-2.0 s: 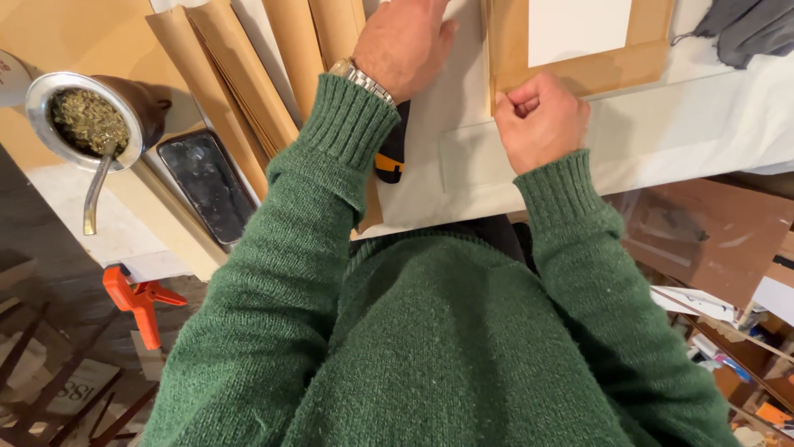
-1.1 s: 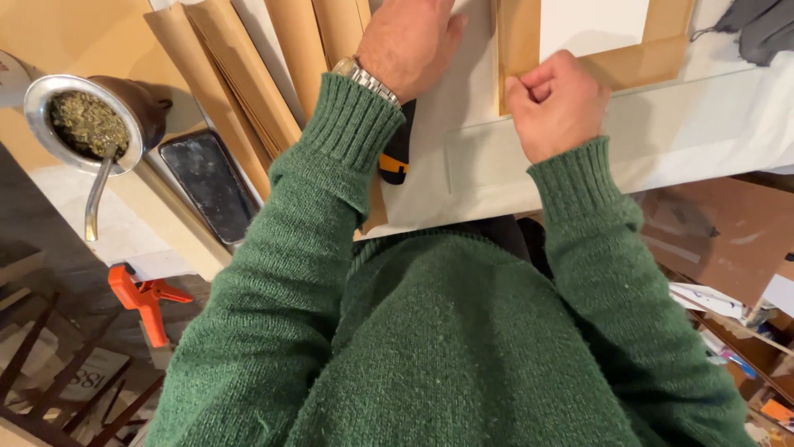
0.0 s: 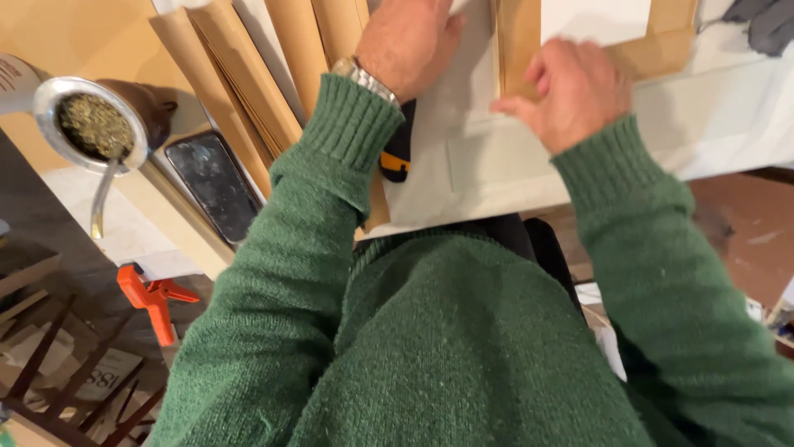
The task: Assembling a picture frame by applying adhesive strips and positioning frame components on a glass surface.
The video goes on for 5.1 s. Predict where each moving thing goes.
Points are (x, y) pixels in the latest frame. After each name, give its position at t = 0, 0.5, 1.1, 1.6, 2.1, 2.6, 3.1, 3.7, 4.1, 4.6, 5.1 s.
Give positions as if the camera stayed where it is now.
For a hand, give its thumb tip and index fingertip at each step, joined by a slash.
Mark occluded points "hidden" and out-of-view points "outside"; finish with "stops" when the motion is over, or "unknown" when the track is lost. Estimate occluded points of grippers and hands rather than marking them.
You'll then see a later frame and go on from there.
left hand: (458, 22)/(444, 8) (458, 18)/(442, 9) (453, 19)/outside (501, 13)/outside (664, 149)/(697, 127) (680, 140)/(707, 113) (667, 143)/(708, 115) (672, 143)/(712, 113) (672, 142)/(711, 111) (678, 152)/(687, 137) (594, 235)/(549, 231)
right hand: (500, 101)/(544, 79) (509, 90)/(561, 71) (508, 116)/(519, 113) (762, 74)/(774, 70) (713, 59)/(754, 53) (713, 59)/(757, 52) (715, 52)/(759, 47) (719, 39)/(762, 33) (717, 58)/(770, 51) (700, 81)/(751, 79) (593, 98)/(618, 116)

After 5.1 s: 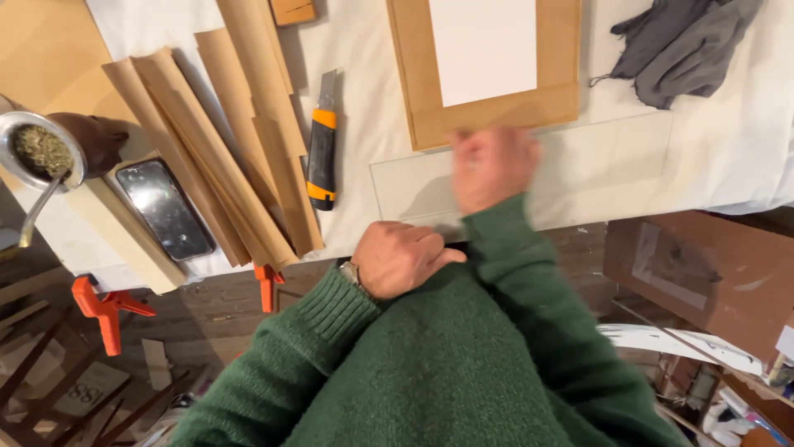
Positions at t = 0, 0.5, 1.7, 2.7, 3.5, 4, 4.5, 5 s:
wooden picture frame with white backing and brown tape: (486, 60) (486, 60) (486, 60) (513, 274) (564, 178) (533, 33) outside outside
left hand: (460, 261)/(422, 256) (414, 254)/(394, 251) (336, 25)/outside (503, 293)/(454, 144) (328, 401)/(371, 330) (462, 98)/(394, 71) (413, 29)/outside (420, 26)/outside
right hand: (464, 134)/(483, 150) (405, 169)/(427, 178) outside (766, 352)/(732, 244) (692, 287)/(649, 178) (615, 89)/(593, 72) (565, 10)/outside (529, 11)/outside

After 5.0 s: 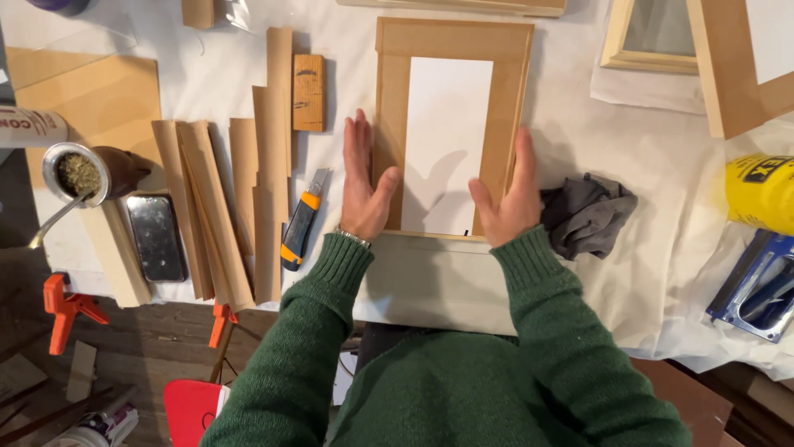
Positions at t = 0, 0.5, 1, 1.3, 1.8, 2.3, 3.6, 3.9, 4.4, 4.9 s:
wooden picture frame with white backing and brown tape: (448, 130) (427, 247) stops
short brown paper tape strip: (267, 243) (267, 243) (267, 243) (267, 243) (267, 243) (255, 254) (468, 267) (467, 271) (462, 270) (437, 257)
left hand: (396, 167)/(345, 116) (323, 224)/(338, 241) (347, 280)/(355, 305) (302, 307)/(308, 310) (245, 325)/(248, 320) (245, 326)/(247, 319) (356, 326)/(364, 306) (396, 325)/(415, 309) (428, 308)/(441, 286) (375, 288)/(362, 270)
right hand: (477, 176)/(524, 132) (520, 51)/(547, 59) (438, 237)/(443, 250) (299, 441)/(290, 442) (269, 235)/(244, 207) (272, 235)/(248, 213) (501, 296)/(502, 288) (531, 305)/(525, 303) (681, 267)/(677, 264) (504, 272)/(503, 268)

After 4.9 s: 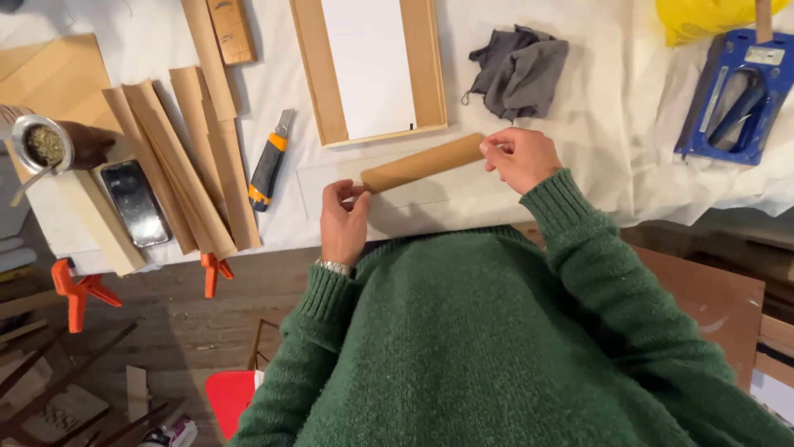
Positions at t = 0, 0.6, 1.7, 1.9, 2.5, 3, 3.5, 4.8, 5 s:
short brown paper tape strip: (423, 164) (410, 178) (404, 187) stops
black and orange utility knife: (269, 163) (269, 163) (269, 163) (275, 157) (308, 219) (299, 217) (296, 209) (392, 164) hidden
black foam brush with wooden handle: (764, 21) (764, 21) (543, 134) (509, 152) (349, 211) (340, 195) (346, 184) (370, 217) (401, 183)
left hand: (364, 196)/(348, 184) (348, 202)/(332, 191) (293, 196)/(277, 176) (277, 182)/(255, 153) (292, 243)/(305, 210) (281, 236)/(296, 208) (278, 231)/(291, 202) (366, 165)/(380, 153) (416, 148)/(412, 143)
right hand: (484, 147)/(485, 148) (477, 173)/(478, 170) unknown

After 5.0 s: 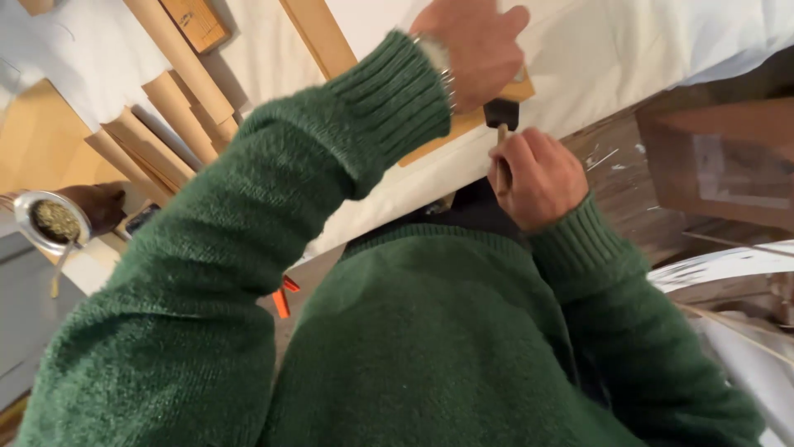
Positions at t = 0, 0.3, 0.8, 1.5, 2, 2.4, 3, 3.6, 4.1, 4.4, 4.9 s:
black and orange utility knife: hidden hidden hidden hidden hidden hidden (262, 158) (269, 159) (300, 165) stops
black foam brush with wooden handle: (502, 134) (400, 185) (450, 159) (453, 180) (390, 237) (427, 170) (386, 190) (432, 138) outside outside outside
left hand: (487, 70)/(480, 64) (508, 60)/(499, 53) unknown
right hand: (495, 161)/(499, 156) (413, 227)/(416, 220) (439, 207)/(445, 200) (411, 217)/(411, 217) (409, 219)/(406, 214) (440, 184)/(440, 174) (408, 191)/(413, 185) (446, 141)/(461, 138) outside outside (648, 55)/(620, 68)

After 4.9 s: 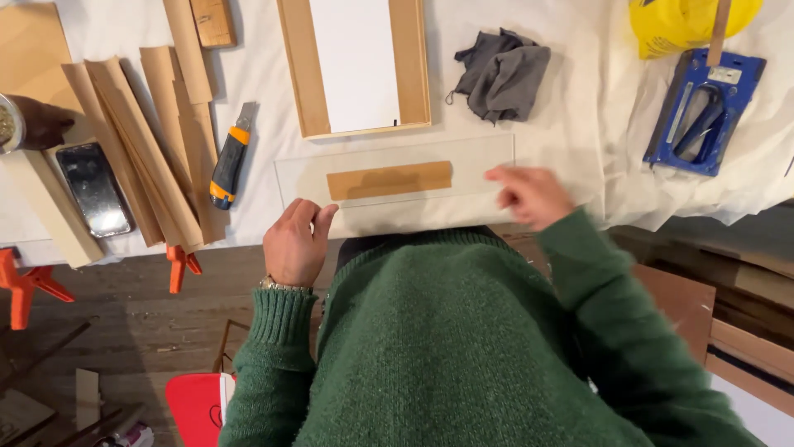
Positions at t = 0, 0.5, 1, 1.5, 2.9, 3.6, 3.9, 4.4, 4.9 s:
short brown paper tape strip: (390, 180) (404, 178) (396, 177) (378, 181) (387, 148) (398, 127) stops
left hand: (332, 208)/(314, 228) (340, 209)/(331, 213) (437, 187)/(423, 186) (426, 197)/(419, 195) (301, 145)/(299, 150) (311, 132)/(305, 135) (312, 134)/(305, 135) (311, 134)/(304, 135) (312, 139)/(306, 120)
right hand: (508, 169)/(494, 174) (464, 170)/(460, 180) (456, 176)/(443, 185) (460, 190)/(460, 162) (435, 133)/(441, 132) (440, 106)/(449, 112) (442, 107)/(450, 112) stops

